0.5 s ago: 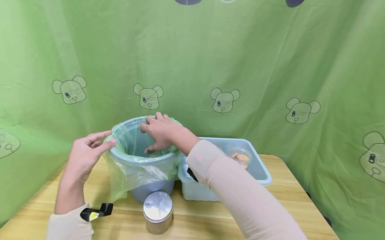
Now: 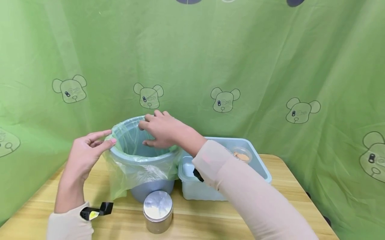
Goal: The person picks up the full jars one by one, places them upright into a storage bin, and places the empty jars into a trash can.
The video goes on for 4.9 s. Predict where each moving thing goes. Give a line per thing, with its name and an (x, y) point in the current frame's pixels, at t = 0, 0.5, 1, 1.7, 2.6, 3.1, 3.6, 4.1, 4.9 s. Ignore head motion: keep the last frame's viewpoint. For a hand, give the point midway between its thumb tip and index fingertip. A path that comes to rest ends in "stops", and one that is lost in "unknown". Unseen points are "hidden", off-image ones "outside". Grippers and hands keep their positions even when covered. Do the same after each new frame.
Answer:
right hand: (153, 137) (156, 140) (157, 153) (156, 183) (159, 212) (159, 219) stops

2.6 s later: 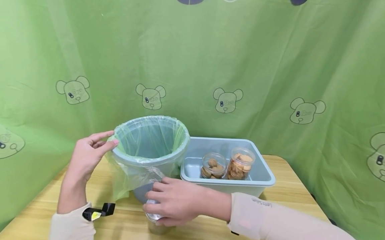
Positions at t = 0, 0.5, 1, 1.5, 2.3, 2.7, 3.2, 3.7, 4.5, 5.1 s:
clear jar with silver lid: (158, 215) (159, 216) (158, 216) (158, 217) (155, 218) (147, 212) (133, 201) (120, 178) (140, 136) (149, 130)
right hand: (161, 214) (161, 220) (164, 220) (165, 220) (162, 222) (154, 217) (140, 207) (128, 182) (145, 136) (154, 131)

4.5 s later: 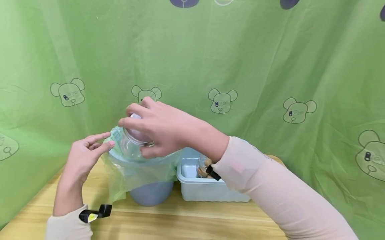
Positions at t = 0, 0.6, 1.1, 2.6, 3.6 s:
clear jar with silver lid: (137, 137) (145, 131) (146, 135) hidden (150, 153)
right hand: (142, 137) (150, 132) (152, 138) (147, 142) (156, 138)

